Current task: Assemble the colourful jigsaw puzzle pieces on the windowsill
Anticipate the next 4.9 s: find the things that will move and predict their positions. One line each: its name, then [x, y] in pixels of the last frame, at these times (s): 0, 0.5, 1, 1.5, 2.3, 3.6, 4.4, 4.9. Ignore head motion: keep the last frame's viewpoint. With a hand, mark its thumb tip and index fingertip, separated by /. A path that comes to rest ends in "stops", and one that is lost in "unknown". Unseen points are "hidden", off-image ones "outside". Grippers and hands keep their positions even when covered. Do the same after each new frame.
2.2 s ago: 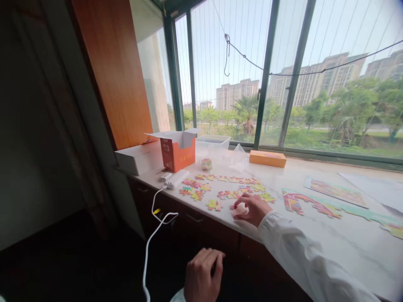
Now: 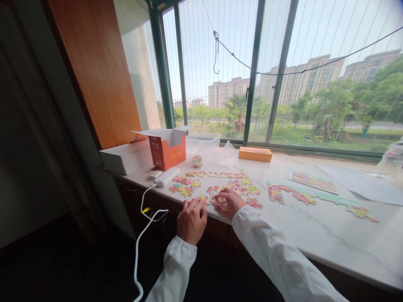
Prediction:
yellow-green jigsaw piece: [253, 190] [253, 190] [253, 190] [253, 190] [253, 190] [255, 187] [262, 188] [261, 188]
left hand: [205, 206]/[208, 199] [204, 203]/[204, 197] [203, 201]/[202, 195] [215, 208]/[216, 199] [257, 204]/[250, 193] [249, 194]/[248, 193] [246, 194]/[245, 200] [246, 195]/[244, 200]
right hand: [216, 205]/[213, 198] [219, 204]/[218, 197] [220, 205]/[216, 204] [259, 192]/[256, 193] [278, 176]/[277, 178] [257, 191]/[261, 190] [257, 191]/[259, 187] [255, 192]/[257, 188]

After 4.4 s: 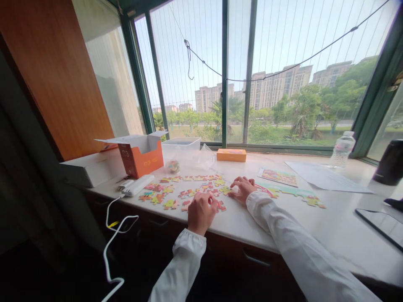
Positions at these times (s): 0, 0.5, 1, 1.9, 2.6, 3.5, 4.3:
yellow-green jigsaw piece: [234, 190] [233, 189] [230, 190] [225, 191] [225, 190] [221, 192] hidden

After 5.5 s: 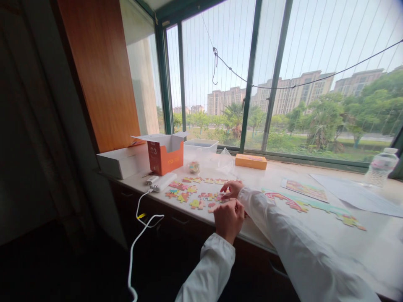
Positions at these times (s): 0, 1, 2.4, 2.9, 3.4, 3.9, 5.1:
right hand: [221, 200]/[222, 193] [216, 198]/[216, 195] [241, 189]/[243, 188] [237, 188]/[241, 186] [239, 182]/[240, 180] [239, 181]/[239, 178] [240, 192]/[241, 189]

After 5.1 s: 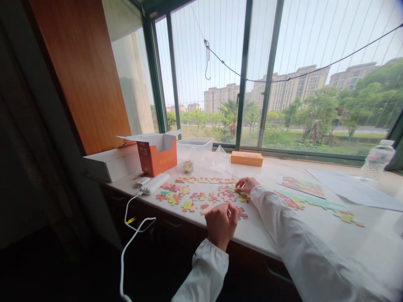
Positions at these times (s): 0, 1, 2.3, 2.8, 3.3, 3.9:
left hand: [230, 205]/[232, 216] [230, 204]/[231, 215] [162, 198]/[157, 195] [167, 198]/[164, 197] [167, 197]/[160, 193] [166, 199]/[159, 195]

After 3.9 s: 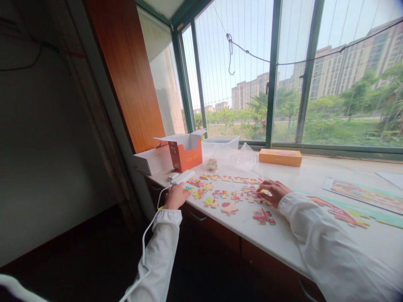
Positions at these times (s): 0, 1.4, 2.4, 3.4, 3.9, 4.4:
teal and orange jigsaw piece: [188, 189] [238, 193] [236, 190] [234, 202] [232, 202] [239, 207]
left hand: [190, 192]/[185, 187] [239, 202]/[227, 181] [230, 200]/[227, 195] [229, 212]/[225, 209] [231, 213]/[221, 196] [242, 218]/[231, 199]
right hand: [258, 193]/[257, 193] [244, 191]/[240, 188] [244, 189]/[239, 186] [238, 202]/[237, 196] [238, 198]/[233, 193] [242, 197]/[236, 194]

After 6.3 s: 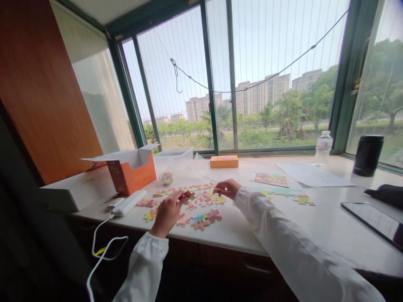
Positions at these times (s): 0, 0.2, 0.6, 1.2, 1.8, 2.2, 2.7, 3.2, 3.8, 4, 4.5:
teal and orange jigsaw piece: [200, 221] [200, 221] [200, 221] [200, 221] [200, 221] [200, 221] [200, 221] [200, 221] [201, 220] [203, 216] [273, 212]
red and green jigsaw piece: [187, 195] [232, 195] [269, 196] [267, 199] [267, 199] [268, 199] [268, 199] hidden hidden hidden hidden
left hand: [189, 198]/[189, 196] [233, 197]/[231, 190] [269, 200]/[267, 193] [267, 201]/[260, 197] [265, 200]/[260, 198] [264, 199]/[262, 200] [257, 185]/[253, 189] [195, 226]/[191, 213] [201, 225]/[200, 207] [202, 220]/[200, 203] [278, 221]/[273, 214]
right hand: [214, 190]/[215, 194] [250, 181]/[250, 185] [265, 189]/[268, 195] [266, 199]/[267, 197] [266, 200]/[266, 198] [265, 199]/[266, 197] [256, 187]/[260, 190] [236, 217]/[238, 216] [237, 217]/[239, 218] [242, 202]/[245, 205] [264, 197]/[270, 201]

